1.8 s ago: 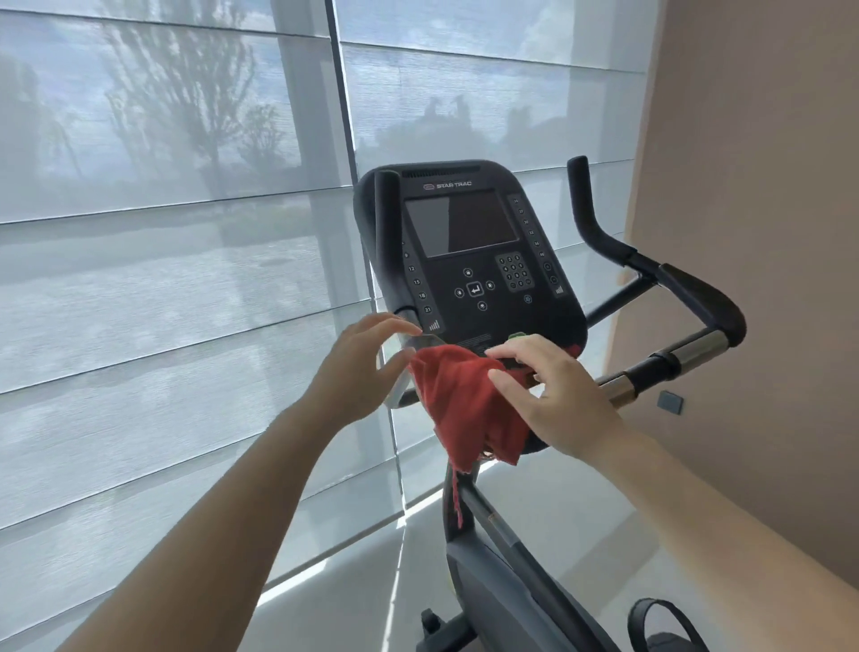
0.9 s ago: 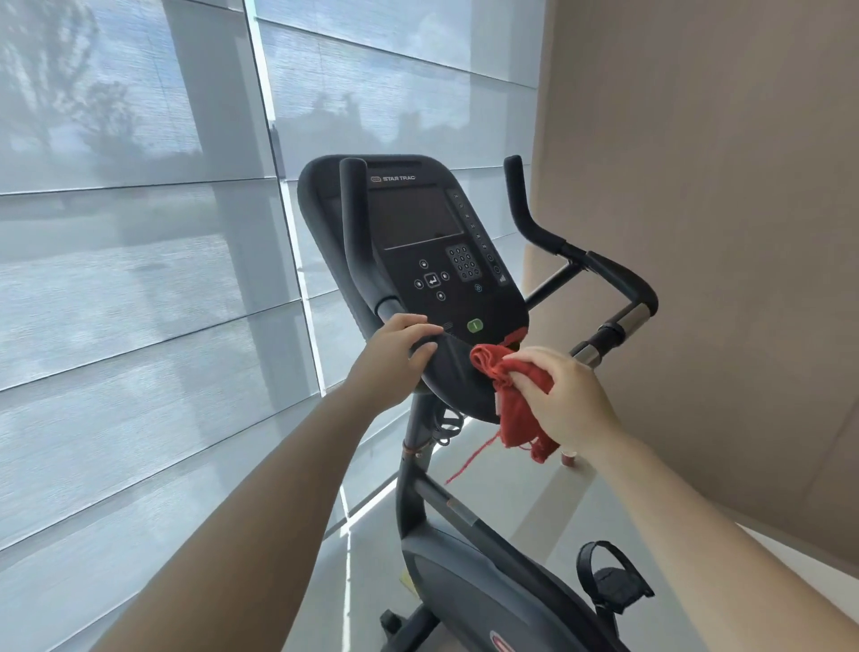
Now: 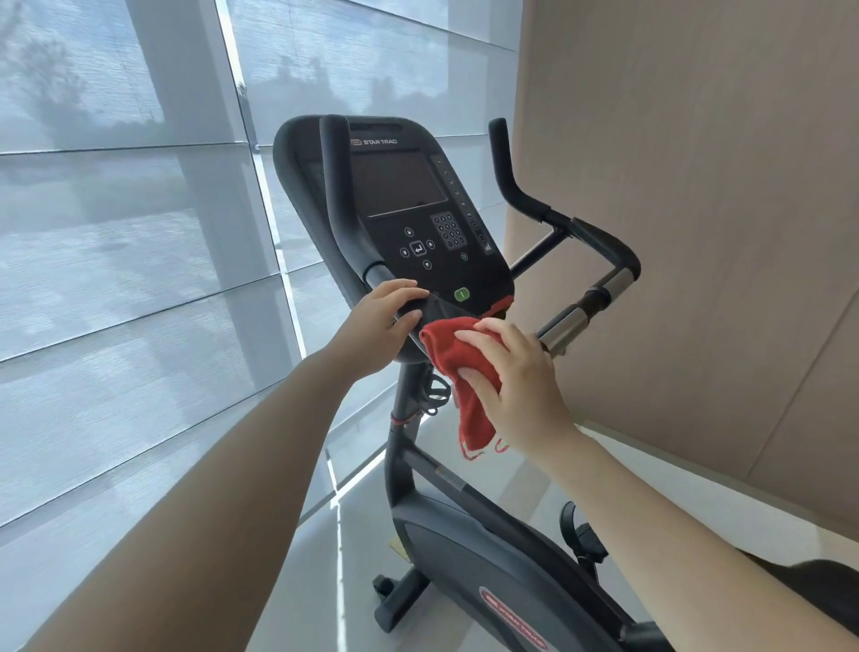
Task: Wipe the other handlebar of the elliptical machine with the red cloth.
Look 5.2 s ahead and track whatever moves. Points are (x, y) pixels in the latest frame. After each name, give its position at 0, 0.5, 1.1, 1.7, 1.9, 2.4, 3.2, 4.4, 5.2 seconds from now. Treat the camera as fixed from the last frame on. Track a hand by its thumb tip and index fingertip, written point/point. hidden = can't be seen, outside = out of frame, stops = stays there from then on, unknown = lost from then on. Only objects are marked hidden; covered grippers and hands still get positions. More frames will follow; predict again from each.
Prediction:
red cloth: (463, 370) (514, 343) (498, 332) (550, 343) (557, 348) (539, 372) (503, 383) (560, 337) (570, 335)
left hand: (416, 310)/(427, 291) (429, 302)/(434, 292) (430, 306)/(433, 292) (458, 322)/(447, 304) (462, 326)/(447, 304) (458, 334)/(446, 306) (439, 349)/(446, 312) (501, 278)/(499, 276) (498, 288)/(495, 292)
right hand: (462, 362)/(458, 337) (512, 322)/(503, 310) (491, 294)/(479, 300) (550, 322)/(537, 320) (558, 331)/(545, 317) (535, 334)/(522, 321) (496, 387)/(510, 347) (552, 304)/(544, 310) (564, 296)/(552, 308)

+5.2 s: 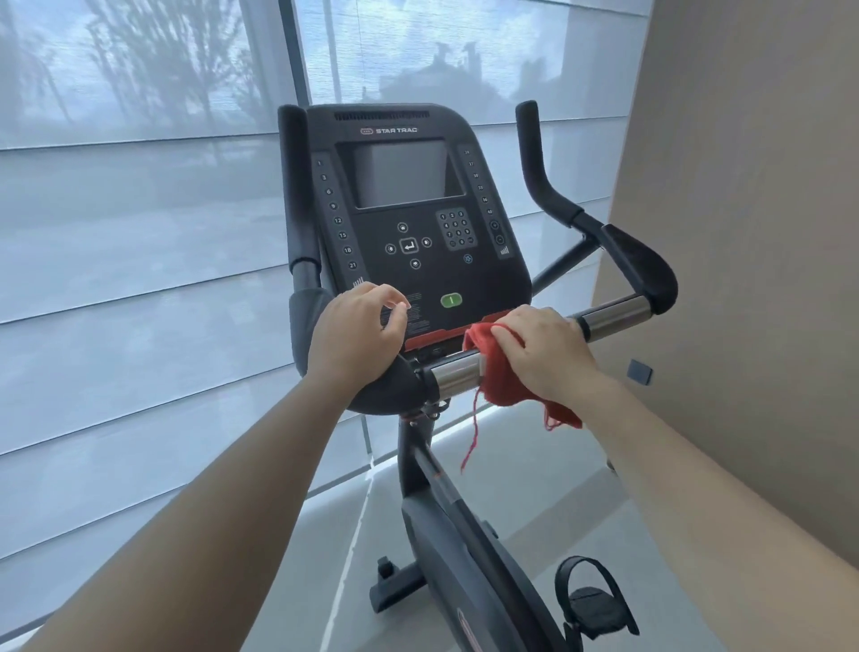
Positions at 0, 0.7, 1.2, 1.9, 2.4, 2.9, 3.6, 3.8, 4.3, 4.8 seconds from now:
red cloth: (502, 368) (465, 385) (497, 375) (539, 357) (578, 337) (564, 341) (569, 343) (584, 341) (628, 331) (655, 318)
left hand: (399, 301)/(407, 305) (398, 307)/(408, 310) (404, 309)/(413, 316) (465, 296)/(463, 296) (463, 291)/(453, 299) (477, 300)/(464, 314) (505, 314)/(487, 325) (503, 316)/(487, 327) (618, 330)/(600, 283) (645, 308)/(626, 269)
right hand: (498, 321)/(493, 332) (461, 341)/(460, 343) (499, 323)/(497, 331) (534, 300)/(531, 317) (584, 289)/(577, 307) (575, 293)/(571, 313) (577, 293)/(570, 307) (591, 311)/(581, 297) (639, 313)/(631, 283) (670, 305)/(646, 268)

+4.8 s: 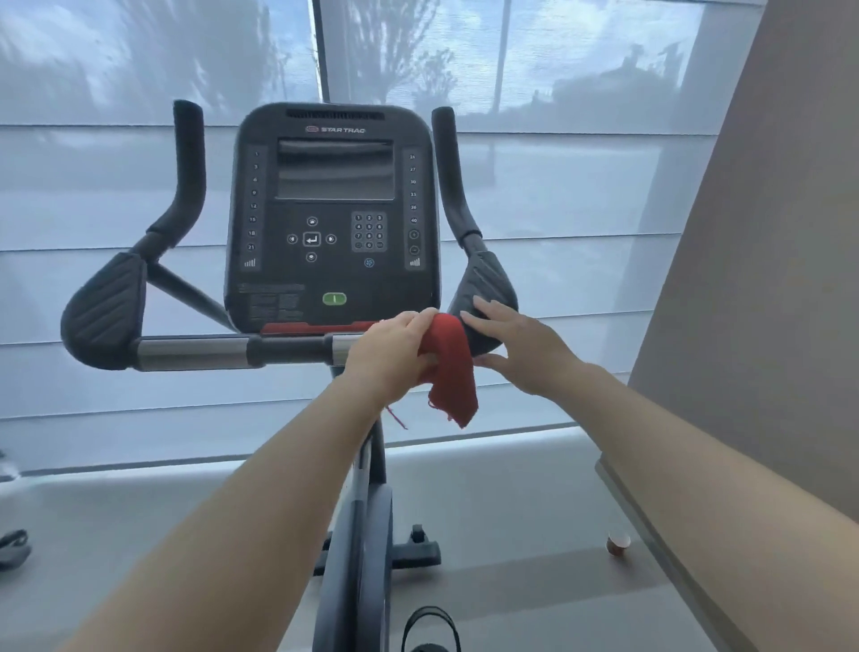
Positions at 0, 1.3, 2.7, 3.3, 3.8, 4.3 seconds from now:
red cloth: (450, 364) (432, 353) (427, 356) (393, 353) (479, 292) (488, 288)
left hand: (433, 348)/(434, 301) (453, 362)/(426, 316) (441, 361)/(419, 318) (412, 354)/(388, 320) (492, 281)/(463, 254) (497, 271)/(457, 249)
right hand: (469, 354)/(460, 306) (480, 327)/(455, 290) (471, 287)/(451, 298) (478, 284)/(450, 290) (521, 233)/(491, 242) (528, 235)/(497, 246)

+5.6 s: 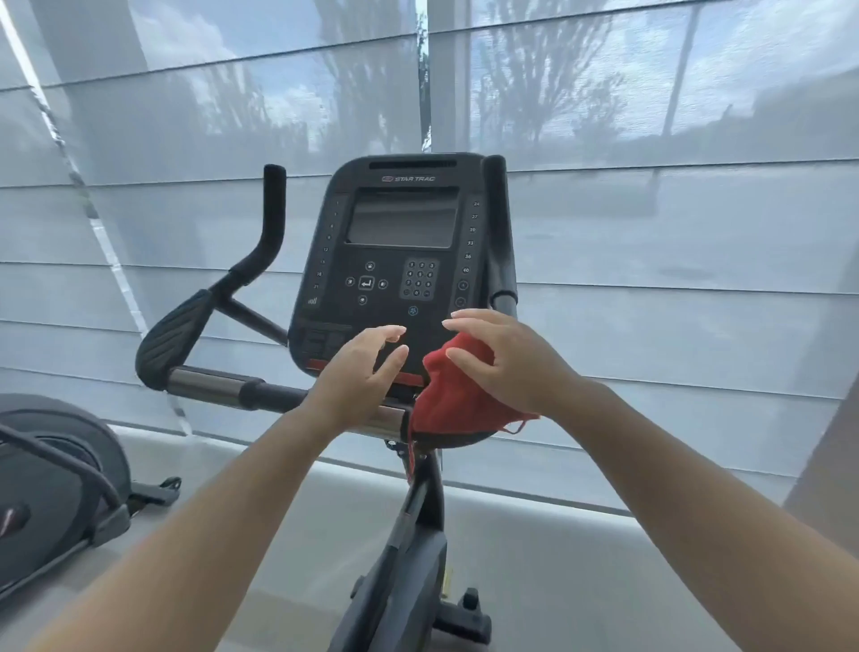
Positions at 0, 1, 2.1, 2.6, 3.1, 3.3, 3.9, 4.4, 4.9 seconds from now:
red cloth: (459, 394) (489, 346) (468, 350) (469, 360) (475, 363) (476, 333) (445, 374) (478, 390) (489, 375)
left hand: (405, 349)/(403, 328) (410, 332)/(416, 342) (412, 338)/(417, 348) (408, 336)/(414, 346) (403, 335)/(412, 345) (396, 330)/(407, 341) (390, 327)/(405, 338) (393, 331)/(408, 343) (401, 333)/(411, 344)
right hand: (450, 347)/(443, 322) (493, 312)/(494, 299) (475, 352)/(476, 327) (469, 373)/(459, 334) (469, 336)/(463, 319) (474, 309)/(468, 301) (450, 364)/(442, 363) (481, 349)/(470, 345) (497, 367)/(486, 345)

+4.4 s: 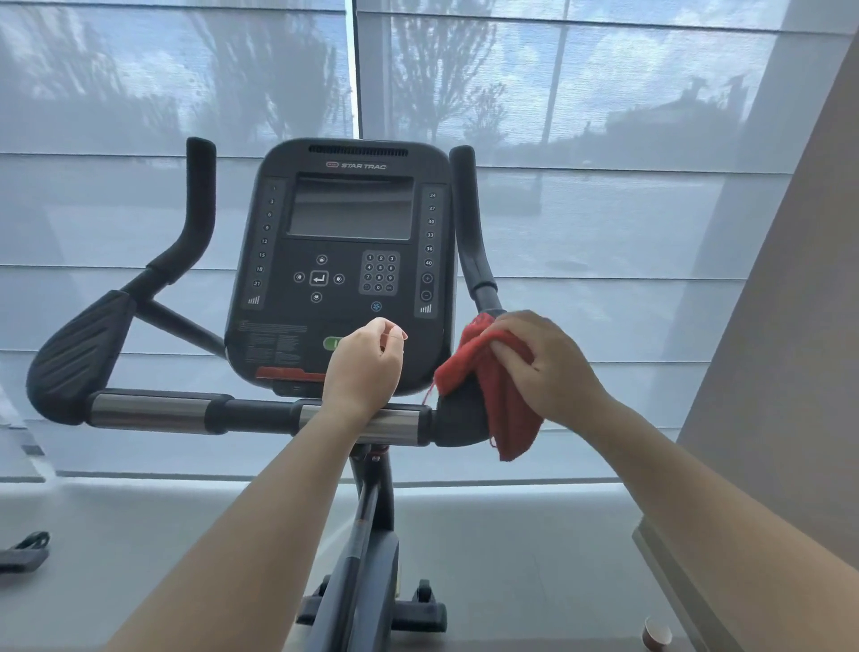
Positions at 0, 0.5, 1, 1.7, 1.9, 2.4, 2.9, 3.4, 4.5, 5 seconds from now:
red cloth: (494, 382) (500, 366) (482, 396) (508, 379) (510, 349) (496, 277) (473, 238) (482, 265) (480, 279) (482, 213)
left hand: (389, 328)/(403, 340) (397, 330)/(405, 340) (396, 331)/(405, 342) (416, 324)/(418, 331) (418, 299)/(420, 308) (432, 251)/(434, 258) (413, 294)/(407, 260) (413, 293)/(407, 260) (414, 291)/(409, 260) (408, 287)/(402, 259)
right hand: (495, 341)/(481, 337) (512, 357)/(491, 336) (487, 410)/(478, 374) (514, 343)/(496, 338) (516, 316)/(499, 311) (500, 251)/(486, 248) (478, 217)/(471, 193) (491, 244)/(476, 224) (486, 269)/(471, 244) (491, 198)/(486, 181)

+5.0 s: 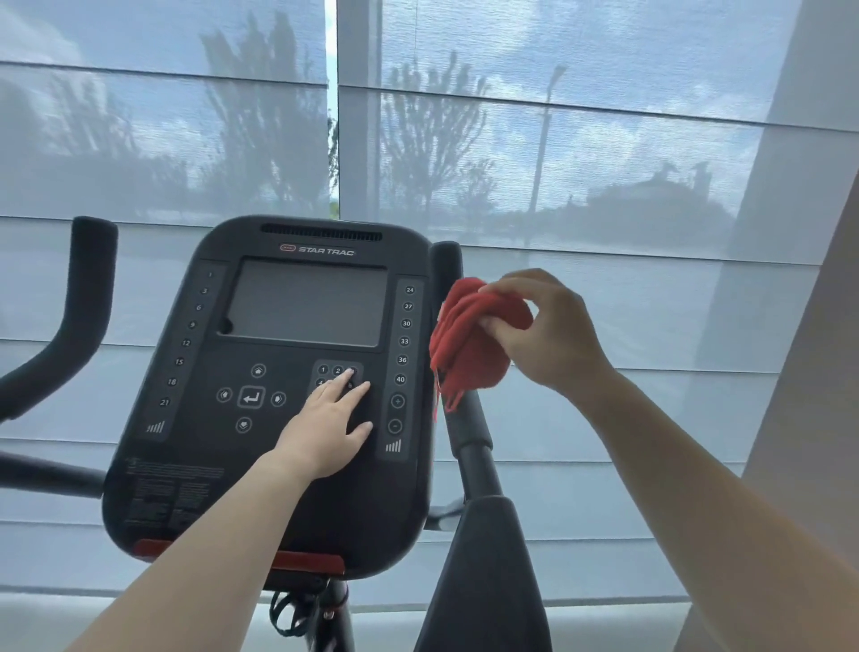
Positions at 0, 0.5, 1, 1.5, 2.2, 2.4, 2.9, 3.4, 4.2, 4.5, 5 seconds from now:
red cloth: (471, 337) (425, 281) (431, 288) (431, 320) (454, 402) (457, 403) (475, 324) (427, 296) (433, 307) (429, 350) (443, 411)
right hand: (483, 317)/(478, 295) (426, 261)/(421, 224) (442, 271)/(445, 230) (445, 339)/(458, 301) (462, 391)/(460, 364) (467, 397)/(464, 374) (486, 304)/(476, 288) (437, 291)/(436, 256) (427, 318)/(432, 313) (422, 372)/(431, 366) (445, 404)/(432, 398)

